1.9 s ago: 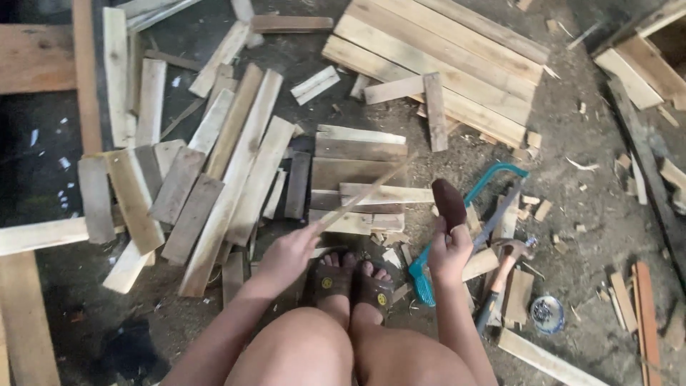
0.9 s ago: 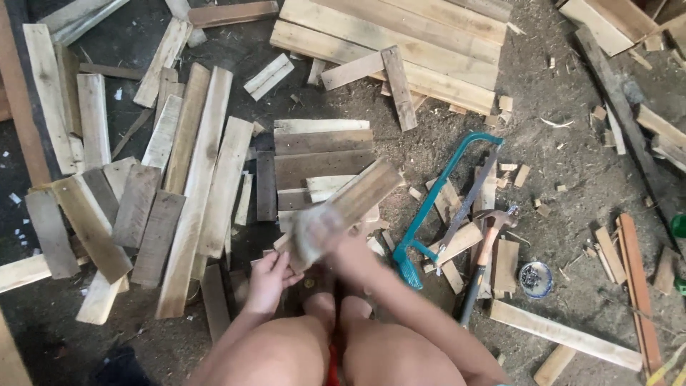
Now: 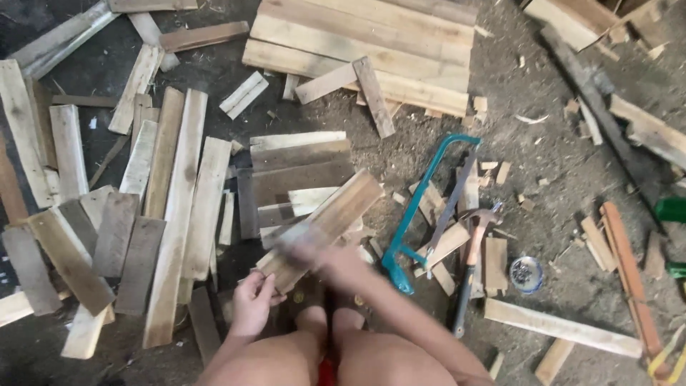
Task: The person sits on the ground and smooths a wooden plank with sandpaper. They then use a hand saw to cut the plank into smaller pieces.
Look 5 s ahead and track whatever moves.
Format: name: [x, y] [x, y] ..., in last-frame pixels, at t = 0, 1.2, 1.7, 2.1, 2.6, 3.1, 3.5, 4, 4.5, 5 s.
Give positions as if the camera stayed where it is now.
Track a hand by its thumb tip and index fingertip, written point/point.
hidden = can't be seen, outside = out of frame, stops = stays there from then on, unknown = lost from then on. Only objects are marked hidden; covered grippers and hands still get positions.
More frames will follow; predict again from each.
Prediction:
brown wooden plank: [324, 227] [311, 234] [314, 232] [313, 232] [314, 230] [322, 231] [309, 240] [316, 256] [297, 248] [313, 251]
dark red sandpaper: [300, 242] [372, 191] [342, 210] [371, 188] [332, 214] [294, 253] [425, 187] [372, 207] [349, 211] [368, 200]
left hand: [271, 278]/[272, 286] [265, 277]/[272, 275] [264, 277]/[269, 272] [263, 276]/[269, 272] [263, 278]/[269, 274] [268, 282]/[273, 279] [255, 290]/[257, 275] [262, 286]/[268, 274] [226, 264]/[247, 247] [272, 280]/[277, 268]
right hand: [300, 255]/[279, 242] [374, 209]/[362, 178] [337, 215]/[377, 210] [376, 200]/[376, 192] [331, 233]/[320, 209] [312, 281]/[295, 263] [419, 202]/[422, 200] [372, 224]/[364, 200] [347, 233]/[350, 232] [371, 220]/[372, 232]

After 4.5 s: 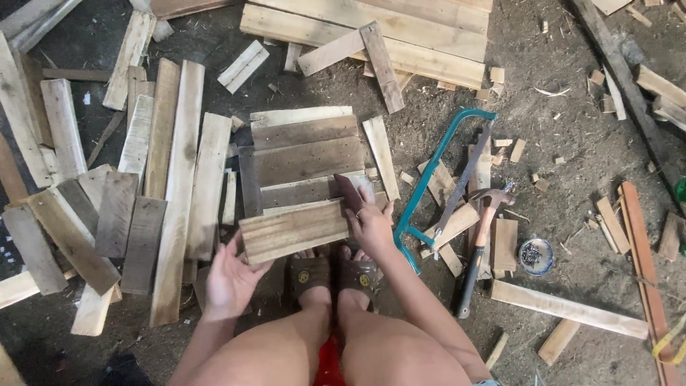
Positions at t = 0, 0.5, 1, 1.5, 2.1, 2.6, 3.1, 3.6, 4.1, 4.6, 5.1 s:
brown wooden plank: [298, 229] [314, 233] [317, 233] [317, 234] [316, 224] [311, 228] [311, 233] [316, 230] stops
dark red sandpaper: [353, 192] [373, 180] [348, 187] [387, 187] [332, 194] [362, 180] [376, 176] [372, 182] [372, 178] [360, 185] [348, 193]
left hand: [224, 245]/[247, 227] [272, 261]/[278, 250] [278, 261]/[274, 258] [276, 265]/[275, 254] [275, 264]/[272, 253] [274, 265]/[272, 256] [276, 276]/[275, 255] [277, 276]/[277, 261] [276, 275]/[276, 259] [276, 273]/[275, 256] [276, 274]/[271, 258]
right hand: [350, 215]/[353, 213] [376, 202]/[376, 214] [348, 211]/[370, 178] [382, 206]/[385, 192] [335, 213]/[320, 186] [368, 211]/[364, 210] [378, 196]/[373, 186] [378, 197]/[371, 185] [377, 196]/[371, 184] [362, 201]/[359, 188] [356, 217]/[339, 203]

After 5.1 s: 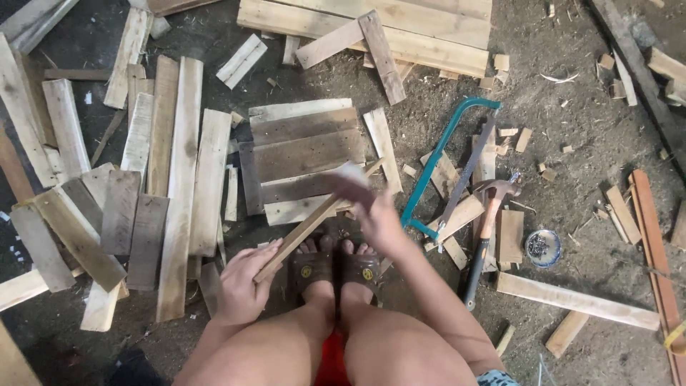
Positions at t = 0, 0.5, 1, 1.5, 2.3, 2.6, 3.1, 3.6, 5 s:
dark red sandpaper: [350, 184] [323, 211] [310, 224] [342, 196] [333, 205] [333, 203] [337, 197] [363, 181] [367, 185]
right hand: [359, 209]/[341, 194] [339, 233]/[326, 204] [327, 250]/[313, 232] [354, 226]/[347, 189] [346, 228]/[335, 205] [347, 226]/[336, 202] [353, 229]/[321, 193] [359, 193]/[354, 166] [348, 218]/[355, 165]

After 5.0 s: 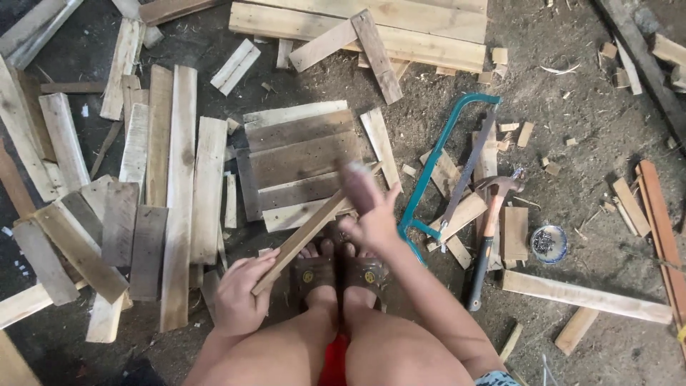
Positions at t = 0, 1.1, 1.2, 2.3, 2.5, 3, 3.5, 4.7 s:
brown wooden plank: [316, 225] [316, 231] [318, 231] [316, 226] [314, 227] [315, 228] [312, 227] [290, 205]
dark red sandpaper: [359, 187] [325, 208] [316, 217] [332, 204] [368, 178] [355, 188] [385, 172] [390, 194]
left hand: [276, 275]/[271, 261] [275, 279]/[280, 264] [274, 280]/[280, 264] [275, 275]/[273, 262] [276, 278]/[276, 263] [276, 279]/[276, 262] [275, 279]/[275, 264] [242, 248]/[243, 249]
right hand: [340, 221]/[347, 167] [330, 235]/[316, 205] [328, 243]/[315, 216] [337, 235]/[331, 206] [367, 198]/[362, 184] [352, 211]/[357, 175] [386, 195]/[390, 164] [403, 199]/[393, 199]

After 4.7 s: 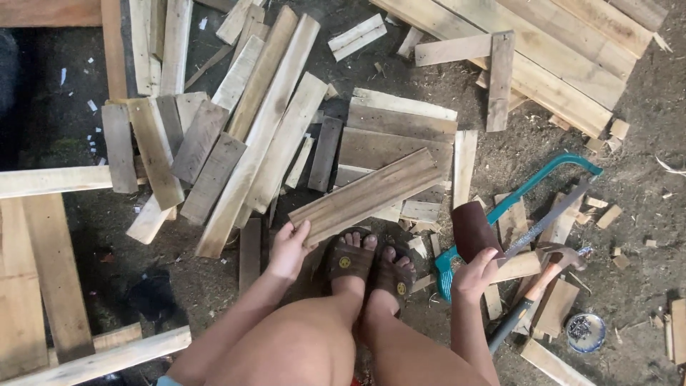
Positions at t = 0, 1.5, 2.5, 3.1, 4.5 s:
brown wooden plank: [366, 197] [257, 141] [263, 151] stops
dark red sandpaper: [474, 231] [465, 236] [465, 234] [502, 214] [481, 210]
pale wooden plank: [286, 143] [286, 143] [309, 138] [418, 202] [406, 226]
left hand: [309, 218]/[306, 219] [281, 212]/[264, 206] [262, 188]/[265, 186] [356, 235]/[358, 219] [358, 252]/[353, 224]
right hand: [488, 242]/[472, 237] [486, 244]/[474, 240] [487, 243]/[473, 243] [477, 219]/[489, 217] [469, 226]/[470, 223]

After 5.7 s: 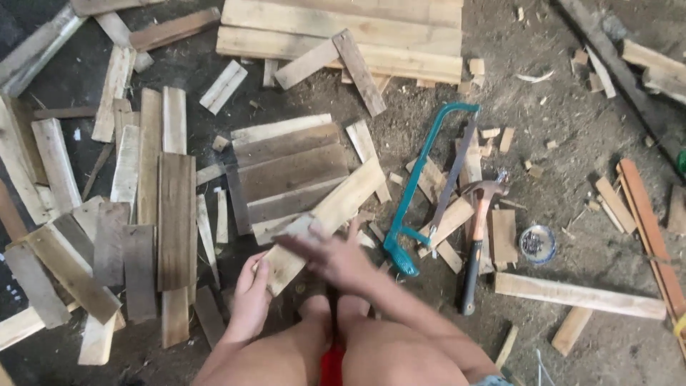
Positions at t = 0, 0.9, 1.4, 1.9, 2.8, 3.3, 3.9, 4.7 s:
dark red sandpaper: [299, 236] [332, 181] [393, 153] [392, 162] [332, 214] [303, 222] [291, 215] [297, 231]
pale wooden plank: [325, 222] [325, 220] [328, 227] [323, 220] [324, 214] [322, 212] [317, 204] [310, 234]
left hand: [263, 263]/[274, 255] [288, 284]/[279, 263] [287, 285]/[280, 266] [280, 279]/[271, 259] [272, 268]/[273, 259] [263, 266]/[272, 253] [279, 273]/[274, 254] [268, 290]/[270, 270]
right hand: [315, 268]/[290, 237] [334, 210]/[336, 184] [381, 170]/[384, 181] [389, 176]/[392, 191] [359, 214]/[327, 204] [316, 247]/[302, 226] [302, 239]/[288, 217] [311, 243]/[289, 227]

